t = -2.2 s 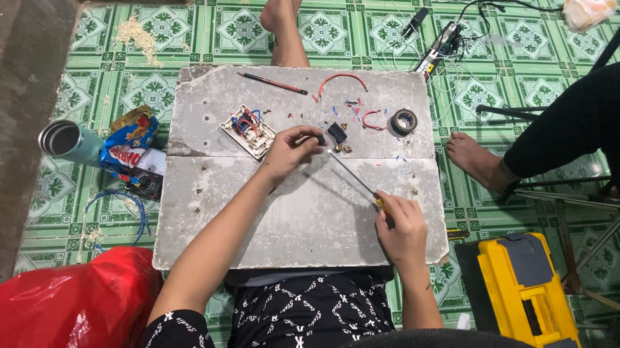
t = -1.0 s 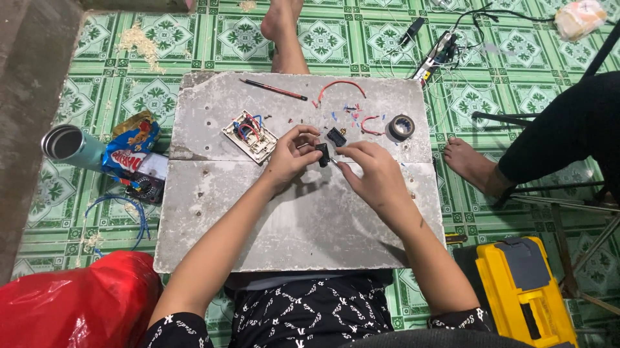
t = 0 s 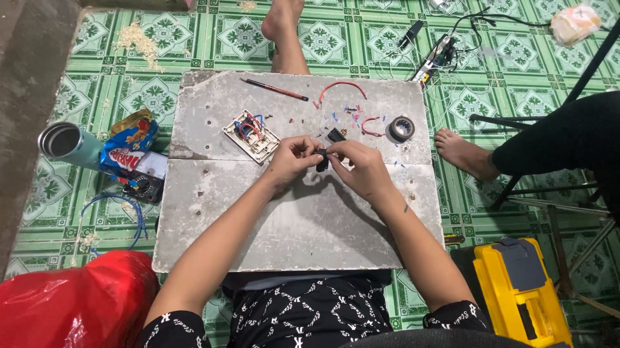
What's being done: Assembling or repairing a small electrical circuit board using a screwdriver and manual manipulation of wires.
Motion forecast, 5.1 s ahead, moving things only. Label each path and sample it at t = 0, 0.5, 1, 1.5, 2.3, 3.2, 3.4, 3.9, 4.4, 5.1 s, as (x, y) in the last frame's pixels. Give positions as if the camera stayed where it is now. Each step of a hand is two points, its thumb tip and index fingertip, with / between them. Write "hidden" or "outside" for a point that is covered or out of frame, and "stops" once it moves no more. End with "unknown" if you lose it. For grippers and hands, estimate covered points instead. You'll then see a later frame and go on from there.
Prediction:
left hand: (325, 157)/(307, 156) (327, 159)/(307, 158) (325, 158)/(306, 157) (325, 157)/(306, 158) (325, 157)/(306, 157) (325, 155)/(308, 156) (324, 155)/(308, 157) (320, 151)/(311, 153) (318, 154)/(310, 158) (267, 118)/(264, 118)
right hand: (331, 155)/(326, 153) (331, 157)/(329, 154) (332, 154)/(329, 152) (333, 154)/(330, 149) (334, 155)/(331, 153) (333, 155)/(332, 152) (340, 153)/(340, 148) (342, 156)/(339, 149) (340, 159)/(339, 149) (380, 222)/(382, 189)

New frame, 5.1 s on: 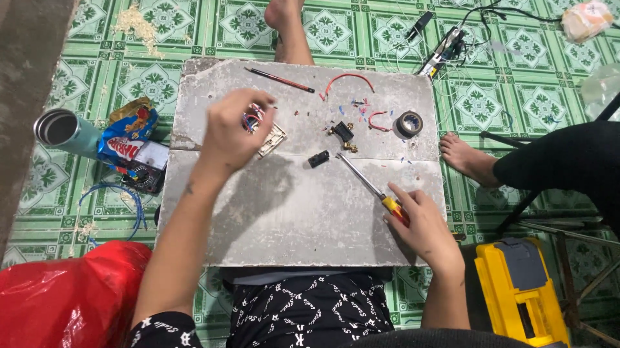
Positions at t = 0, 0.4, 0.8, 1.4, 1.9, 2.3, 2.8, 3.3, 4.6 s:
yellow-handled screwdriver: (375, 191) (373, 192) (334, 203) (299, 184) stops
white socket plate: (264, 133) (264, 133) (260, 134) (269, 149) (270, 149) (272, 149) stops
red and blue wire pair: (250, 120) (250, 120) (252, 127) (262, 138) (263, 138) stops
left hand: (274, 110)/(271, 111) (230, 130)/(240, 107) (244, 129)/(249, 122) (255, 139)/(257, 135) (257, 143)/(256, 140) stops
right hand: (387, 220)/(389, 187) (386, 217)/(387, 193) (349, 227)/(346, 206) (313, 208)/(315, 187) (313, 209)/(316, 190) (313, 209)/(315, 190) stops

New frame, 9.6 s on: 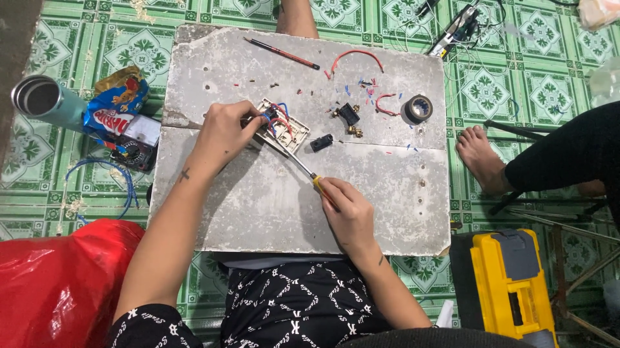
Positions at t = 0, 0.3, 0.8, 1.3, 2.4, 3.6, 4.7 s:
white socket plate: (281, 130) (281, 129) (281, 130) (277, 130) (280, 138) (274, 143) (285, 141)
red and blue wire pair: (272, 120) (272, 120) (273, 118) (261, 84) (269, 73) stops
left hand: (259, 123)/(258, 121) (261, 121)/(260, 119) (262, 120)/(260, 118) (251, 90)/(247, 95) (269, 112)/(271, 111) (268, 114)/(273, 112) (274, 116)/(278, 112)
right hand: (325, 193)/(319, 179) (323, 193)/(316, 178) (322, 193)/(319, 176) (324, 191)/(320, 179) (325, 189)/(328, 176) stops

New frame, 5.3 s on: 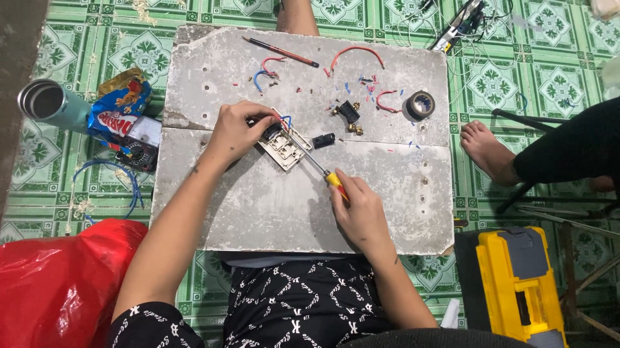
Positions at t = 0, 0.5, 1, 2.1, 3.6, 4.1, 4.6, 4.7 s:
yellow-handled screwdriver: (319, 166) (321, 168) (324, 169) (322, 168) (324, 177) stops
red and blue wire pair: (284, 121) (287, 124) (288, 125) (287, 123) (264, 100) stops
left hand: (274, 119)/(278, 114) (277, 121)/(281, 117) (279, 120)/(283, 118) (278, 119)/(280, 119) (265, 106)/(268, 88) (273, 131)/(279, 115) (266, 143)/(282, 117) (268, 147)/(284, 122)

